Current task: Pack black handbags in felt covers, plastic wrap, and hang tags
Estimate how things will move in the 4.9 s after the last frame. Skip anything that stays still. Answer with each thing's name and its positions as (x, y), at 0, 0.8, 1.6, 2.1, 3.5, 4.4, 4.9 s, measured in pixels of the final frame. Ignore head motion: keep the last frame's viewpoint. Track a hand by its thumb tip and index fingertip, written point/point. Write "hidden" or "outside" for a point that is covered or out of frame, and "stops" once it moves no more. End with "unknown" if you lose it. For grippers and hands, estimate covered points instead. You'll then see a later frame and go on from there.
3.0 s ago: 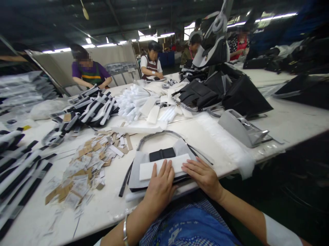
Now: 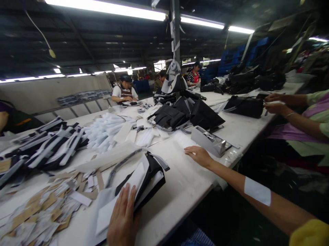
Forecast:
black handbag with felt cover and white pad: (129, 191) (137, 194) (145, 192) (147, 189) (145, 201) (145, 200) (146, 197)
wide white foam sheet: (105, 159) (105, 159) (101, 155) (130, 135) (130, 139) stops
thin translucent wrap strip: (198, 163) hidden hidden hidden (162, 171) (160, 164) (159, 163)
left hand: (133, 200)/(134, 183) (143, 200)/(151, 184) (157, 195)/(157, 188) (162, 190)/(160, 185) (157, 209)/(162, 194) stops

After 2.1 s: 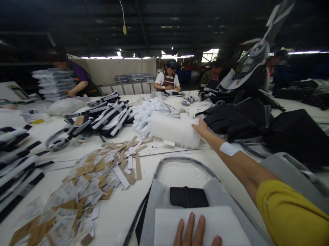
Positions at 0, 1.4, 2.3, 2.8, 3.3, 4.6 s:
black handbag with felt cover and white pad: (193, 215) (195, 240) (196, 239) (196, 234) (196, 237) (197, 238)
thin translucent wrap strip: hidden (212, 198) (207, 183) (207, 182) (209, 192) (212, 190)
left hand: (216, 232)/(217, 227) outside outside outside outside outside
right hand: (192, 118)/(195, 112) (197, 172)/(200, 174) (195, 149)/(194, 135) (197, 143)/(195, 133) (202, 166)/(198, 167) (204, 160)/(200, 155)

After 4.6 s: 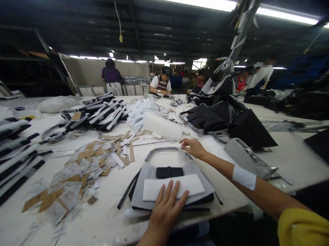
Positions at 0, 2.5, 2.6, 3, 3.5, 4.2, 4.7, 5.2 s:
thin translucent wrap strip: (187, 163) hidden hidden (213, 229) (206, 237) (207, 239) (201, 202) (194, 188)
left hand: (181, 198)/(188, 186) (188, 196)/(190, 190) (188, 200)/(193, 192) (187, 205)/(198, 196) (190, 208)/(198, 195) (187, 204)/(197, 196) (189, 206)/(196, 197) (190, 203)/(195, 195)

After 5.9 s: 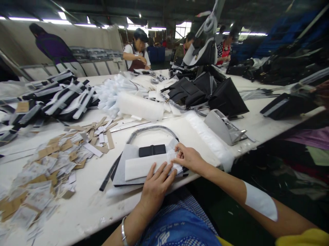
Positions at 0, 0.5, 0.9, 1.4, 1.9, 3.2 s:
right hand: (173, 155)/(176, 148) (231, 114)/(230, 115) (225, 114)/(230, 119) (249, 112)/(249, 118) (247, 132)/(248, 134) (177, 157)/(177, 158)

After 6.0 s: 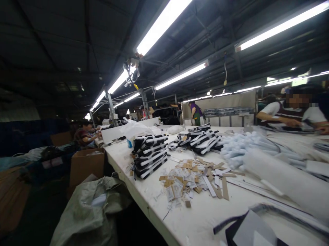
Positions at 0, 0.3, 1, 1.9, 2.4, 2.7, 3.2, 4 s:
black handbag with felt cover and white pad: hidden outside outside outside outside outside outside (288, 234)

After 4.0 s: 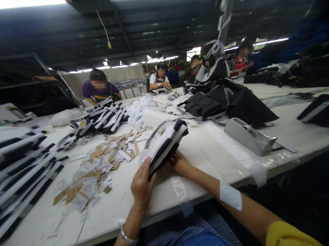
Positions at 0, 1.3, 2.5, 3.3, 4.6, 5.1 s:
black handbag with felt cover and white pad: (163, 147) (178, 168) (180, 169) (182, 166) stops
thin translucent wrap strip: (174, 133) (195, 162) hidden (200, 159) stops
thin translucent wrap strip: (179, 188) (165, 155) (169, 141) (165, 154) (164, 151) (163, 151)
left hand: (152, 165)/(149, 152) (171, 187)/(178, 177) (173, 187)/(180, 177) (172, 186)/(179, 176) stops
right hand: (167, 159)/(164, 152) (162, 141)/(164, 139) (167, 120)/(164, 120) (171, 147)/(166, 144) (160, 140)/(163, 141) (160, 138)/(161, 139)

